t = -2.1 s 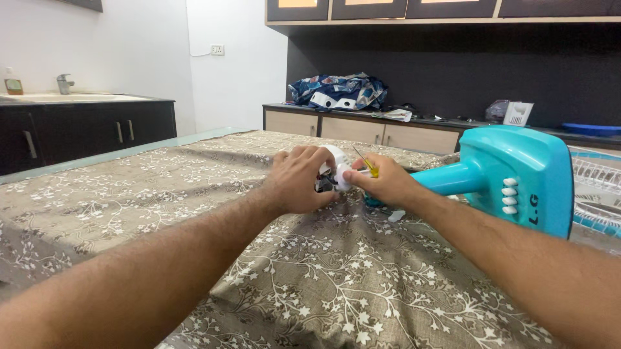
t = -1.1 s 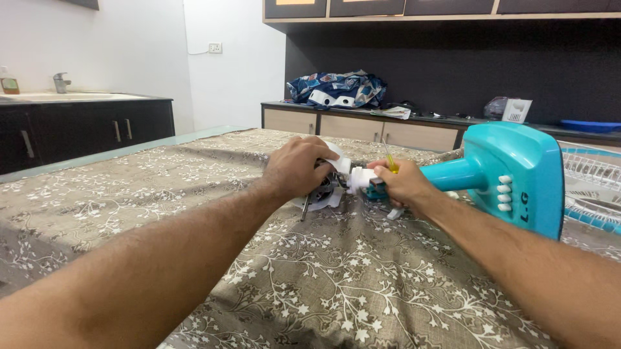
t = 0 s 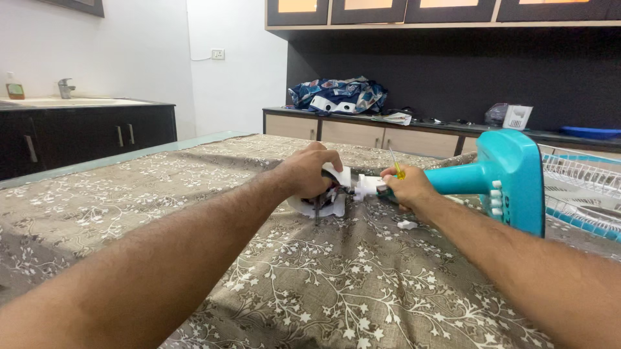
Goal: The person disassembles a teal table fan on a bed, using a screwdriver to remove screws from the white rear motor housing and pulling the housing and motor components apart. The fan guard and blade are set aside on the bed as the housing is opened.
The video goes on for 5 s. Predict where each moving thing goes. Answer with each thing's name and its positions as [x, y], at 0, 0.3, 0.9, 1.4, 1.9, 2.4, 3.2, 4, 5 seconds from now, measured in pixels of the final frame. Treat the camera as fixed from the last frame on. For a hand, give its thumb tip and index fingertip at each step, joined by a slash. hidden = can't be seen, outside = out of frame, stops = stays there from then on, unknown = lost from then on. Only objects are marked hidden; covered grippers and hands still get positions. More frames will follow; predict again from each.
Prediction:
white fan motor housing: [322, 192] [310, 187] [305, 179] [333, 178] [333, 205] [333, 207] [334, 206] [330, 200] [328, 182]
teal fan base and stand: [503, 182] [500, 184] [504, 184] [515, 185] [506, 185] [507, 188] [498, 185] [495, 185] [506, 183]
yellow-handled screwdriver: [399, 172] [399, 181] [400, 178] [402, 183] [393, 185] [387, 173] [394, 173] [372, 181] [363, 169]
left hand: [326, 186]/[338, 173] [310, 175]/[319, 165] [288, 149]/[291, 148] [312, 151]/[315, 159] [346, 173]/[344, 161] [375, 183]/[361, 164] [376, 175]/[358, 167] [365, 163]/[340, 164] [340, 132]/[319, 114]
right hand: [386, 178]/[383, 177] [383, 185]/[381, 178] [386, 181]/[384, 177] [377, 183]/[391, 161] [372, 185]/[374, 183] [373, 185]/[375, 186] [392, 177]/[383, 180] [378, 190]/[384, 203] [377, 176]/[381, 182]

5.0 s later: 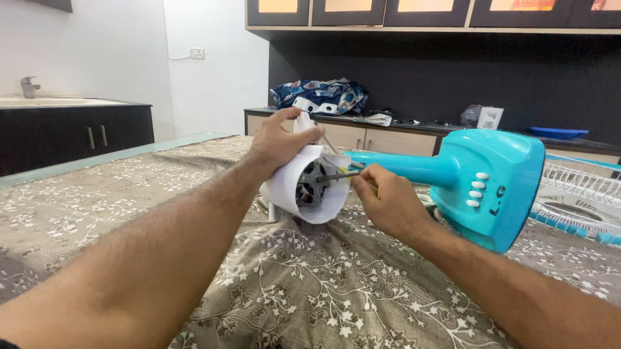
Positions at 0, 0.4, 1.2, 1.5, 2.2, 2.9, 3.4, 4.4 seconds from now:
white fan motor housing: [309, 184] [343, 152] [345, 188] [342, 185] [335, 180] [341, 178] [349, 181] [349, 180]
teal fan base and stand: [477, 182] [480, 180] [457, 171] [451, 163] [428, 163] [434, 160] [441, 160] [442, 160]
yellow-handled screwdriver: [343, 171] [375, 146] [351, 164] [350, 161] [341, 159] [350, 159] [361, 163] [364, 161]
left hand: [320, 134]/[298, 115] [319, 105]/[284, 100] [286, 141]/[286, 146] [287, 156]/[285, 160] [279, 170]/[290, 178] [285, 166]/[294, 173] [297, 160]/[307, 171] [296, 161]/[308, 169]
right hand: [356, 177]/[360, 183] [367, 148]/[375, 145] [353, 170]/[354, 161] [348, 168]/[350, 158] [336, 171]/[334, 159] [349, 163]/[352, 156] [358, 172]/[361, 163] [360, 172]/[362, 164]

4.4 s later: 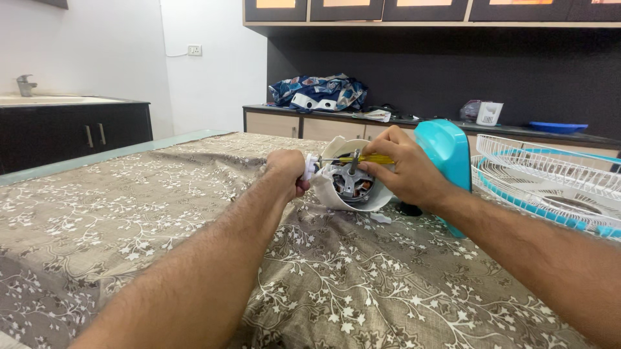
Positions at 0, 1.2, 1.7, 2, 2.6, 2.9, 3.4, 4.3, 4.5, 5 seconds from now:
yellow-handled screwdriver: [365, 159] [362, 164] [354, 167] [356, 165] [362, 166] [363, 168] [363, 169] [356, 164] [356, 162] [362, 163]
left hand: [296, 159]/[307, 167] [302, 157]/[308, 167] [301, 153]/[304, 162] [300, 151]/[302, 160] [302, 150]/[301, 155] [304, 153]/[304, 162] [306, 159]/[313, 168] stops
right hand: [361, 170]/[362, 162] [367, 172]/[363, 158] [368, 172]/[364, 159] [365, 175]/[368, 161] [369, 172]/[381, 171] [373, 171]/[381, 167] [376, 174]/[382, 168] [369, 170]/[373, 160] [367, 170]/[376, 161] [366, 171]/[371, 159]

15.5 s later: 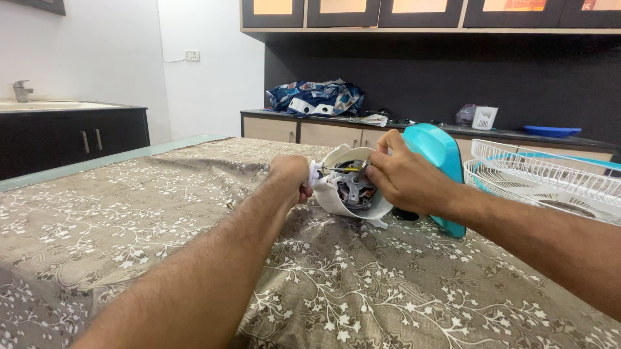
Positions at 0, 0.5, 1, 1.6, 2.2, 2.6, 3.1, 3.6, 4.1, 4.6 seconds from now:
white fan motor housing: [351, 185] [354, 185] [354, 185] [354, 184] [353, 183] [353, 184] [354, 186] [354, 188] [356, 191] [355, 203]
yellow-handled screwdriver: [351, 170] [356, 170] [357, 168] [357, 169] [361, 167] [362, 169] [363, 170] [360, 172] [364, 175] [409, 193]
left hand: [301, 166]/[312, 177] [303, 166]/[313, 179] [303, 165]/[315, 176] [301, 163]/[314, 177] [303, 166]/[312, 178] [303, 166]/[313, 178] [303, 165]/[312, 178] [304, 166]/[311, 180] [305, 168]/[312, 178] [296, 165]/[295, 166]
right hand: [367, 175]/[373, 170] [373, 172]/[378, 169] [371, 170]/[370, 167] [371, 172]/[371, 169] [369, 176]/[367, 162] [367, 179]/[367, 167] [369, 180]/[371, 168] [369, 179]/[368, 170] [370, 187]/[372, 174] [403, 202]/[406, 197]

